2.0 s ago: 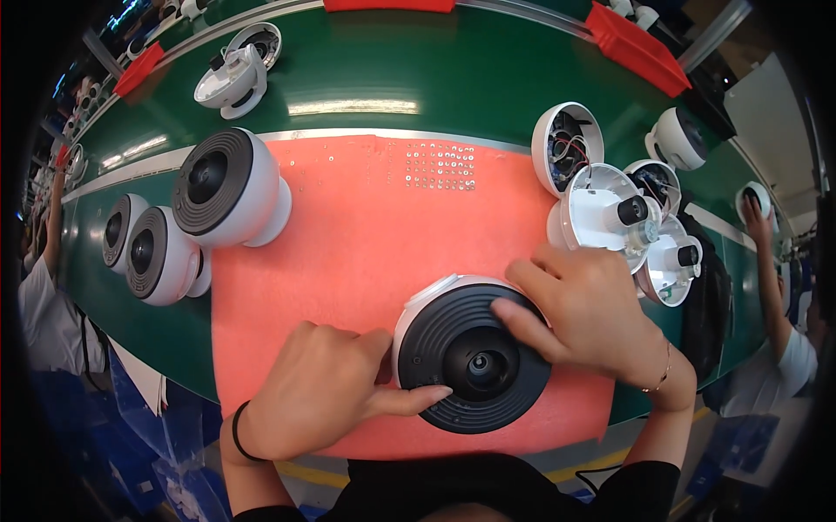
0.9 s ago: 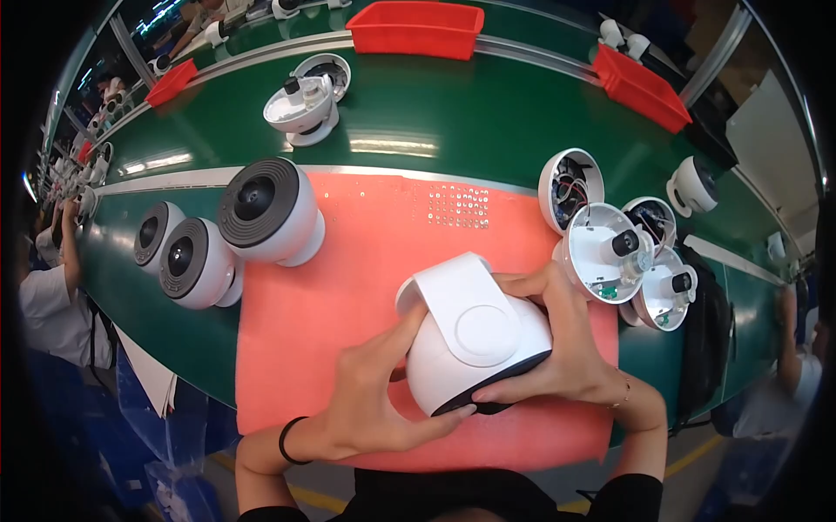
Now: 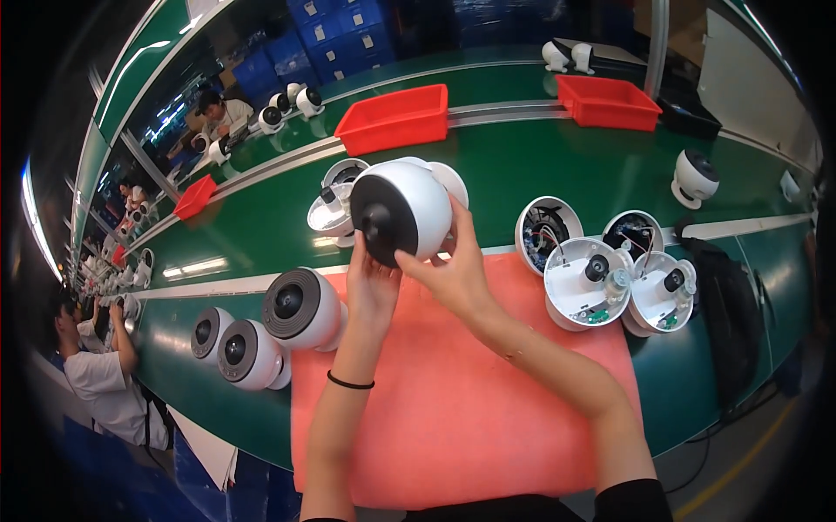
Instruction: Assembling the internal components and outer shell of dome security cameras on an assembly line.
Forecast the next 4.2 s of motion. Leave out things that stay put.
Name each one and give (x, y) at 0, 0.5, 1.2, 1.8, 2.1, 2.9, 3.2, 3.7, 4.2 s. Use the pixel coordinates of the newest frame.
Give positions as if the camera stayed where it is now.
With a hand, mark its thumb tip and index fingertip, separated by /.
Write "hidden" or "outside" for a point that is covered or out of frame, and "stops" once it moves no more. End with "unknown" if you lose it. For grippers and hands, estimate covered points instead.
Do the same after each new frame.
white dome camera with black face: (405, 211) (522, 241) stops
white dome camera with black face: (337, 205) (355, 198) (405, 187) (460, 262) (444, 358) (442, 374) (445, 373) (443, 374) (441, 388)
left hand: (353, 234)/(378, 224) (353, 212)/(353, 213) (339, 188)/(376, 196) (401, 205)/(424, 210) (461, 309)/(465, 320) (450, 457)/(445, 424) (454, 452)/(438, 414) (447, 454)/(425, 431) (445, 449)/(426, 420)
right hand: (398, 260)/(443, 199) (455, 175)/(465, 191) (505, 220)/(455, 166) (579, 323)/(576, 306) (518, 439)/(500, 392) (507, 452)/(496, 414) (501, 442)/(494, 410) (497, 448)/(483, 410) (488, 453)/(492, 385)

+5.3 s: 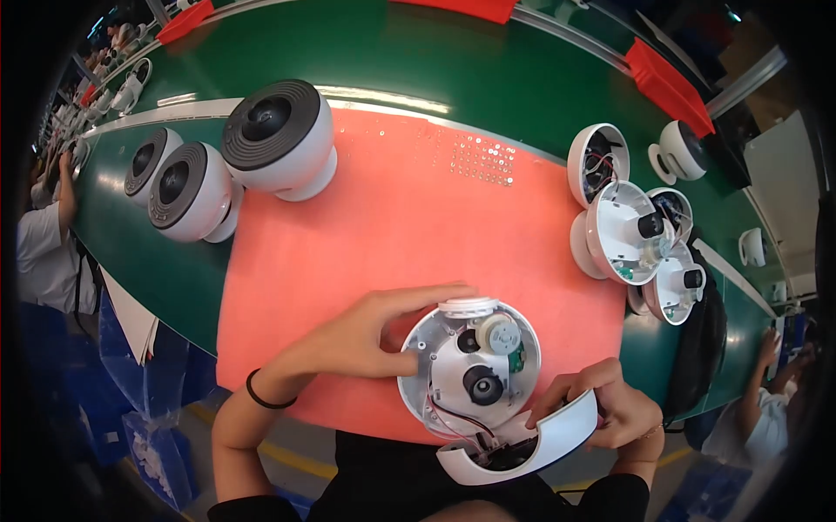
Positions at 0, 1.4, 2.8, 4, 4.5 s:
white dome camera with black face: (478, 378) (478, 335) (490, 321) (500, 306) (501, 308)
left hand: (419, 360)/(460, 291) (427, 386)/(409, 323) (464, 363)/(411, 319) (446, 346)/(407, 310) (463, 336)/(404, 308)
right hand: (559, 448)/(575, 395) (518, 385)/(529, 318) (550, 326)/(550, 310) (522, 362)/(518, 318) (505, 384)/(488, 345)

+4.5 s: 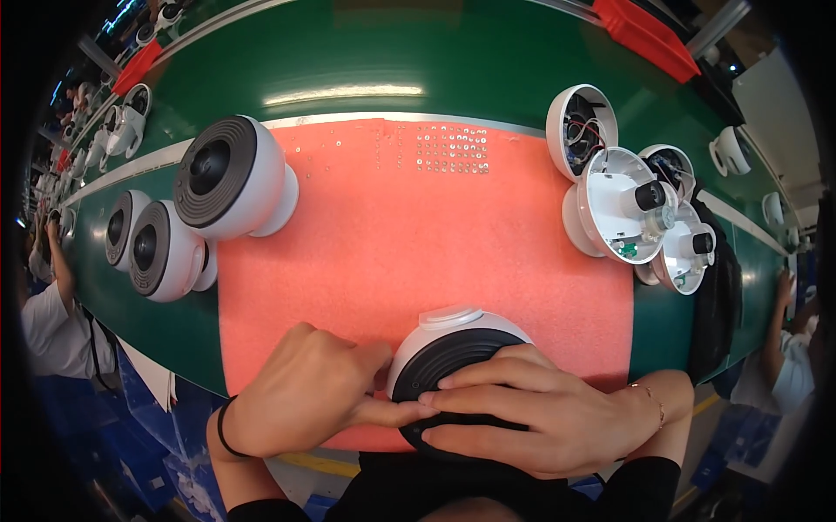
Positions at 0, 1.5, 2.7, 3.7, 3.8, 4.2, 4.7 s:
white dome camera with black face: (464, 378) (513, 25) (610, 53) stops
white dome camera with black face: (611, 192) (611, 192) (621, 187) (496, 212) (503, 214) (533, 333) (521, 365)
left hand: (426, 409)/(364, 382) outside (702, 224)/(641, 182) (579, 354)/(528, 207) (581, 300)/(502, 170) (522, 301)/(585, 203) (494, 418)/(466, 372)
right hand: (475, 455)/(446, 429) (630, 169)/(666, 9) (740, 435)/(810, 282) (638, 292)/(649, 289) (638, 324)/(648, 322) (674, 399)/(685, 333) (608, 394)/(603, 333)

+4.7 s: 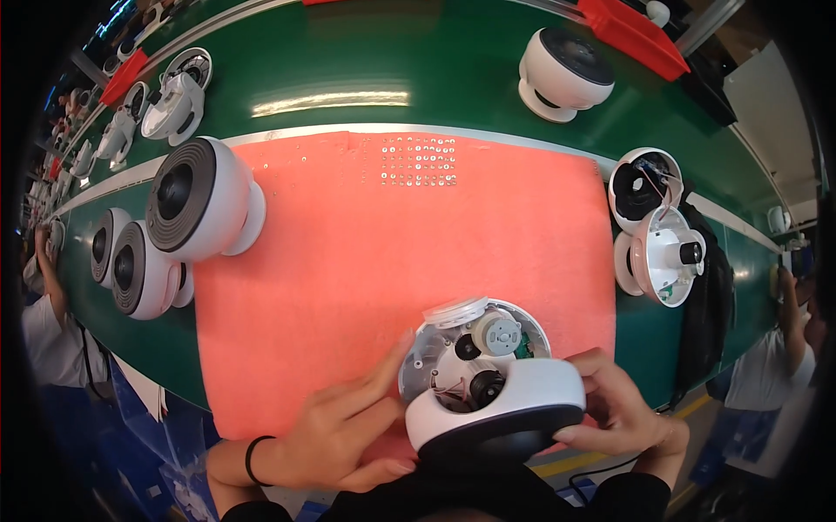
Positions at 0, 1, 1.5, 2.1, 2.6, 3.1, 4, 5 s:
white dome camera with black face: (486, 388) (506, 375) (505, 384) (509, 392) (604, 297) outside (584, 56) (584, 56)
white dome camera with black face: (175, 100) (175, 100) (175, 100) (175, 100) (175, 100) (175, 100) (293, 1) (413, 250)
left hand: (426, 459)/(398, 412) (463, 412)/(392, 384) (463, 425)/(387, 396) (476, 434)/(464, 333) (538, 420)/(489, 173) outside (262, 30)/(268, 34) (352, 45)/(386, 82)
right hand: (555, 440)/(552, 376) (555, 347)/(584, 343) (518, 444)/(521, 395) (547, 414)/(551, 306) (604, 436)/(700, 117) unknown

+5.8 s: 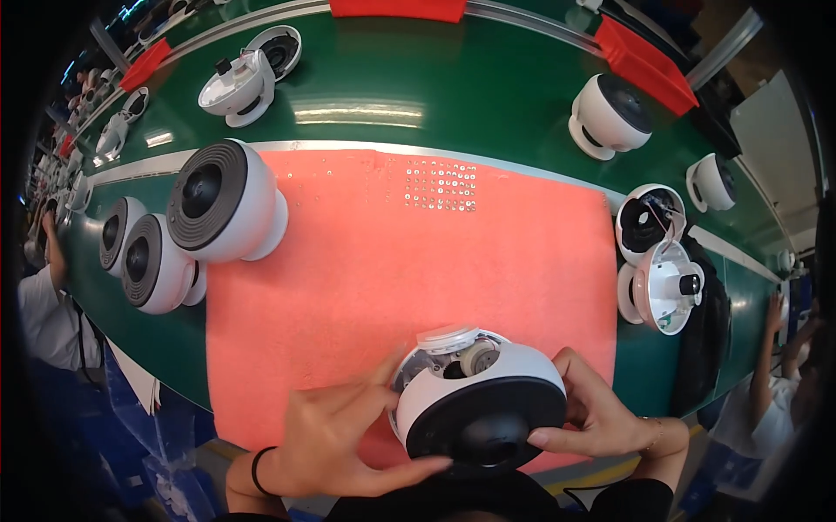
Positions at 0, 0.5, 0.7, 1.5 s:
white dome camera with black face: (478, 405) (471, 395) (475, 388) (468, 390)
left hand: (436, 464)/(398, 416) (428, 445)/(376, 398) (419, 465)/(394, 385) (424, 440)/(376, 395)
right hand: (529, 436)/(537, 386) (526, 407)/(548, 392) (537, 400)/(541, 385) (527, 389)/(542, 382)

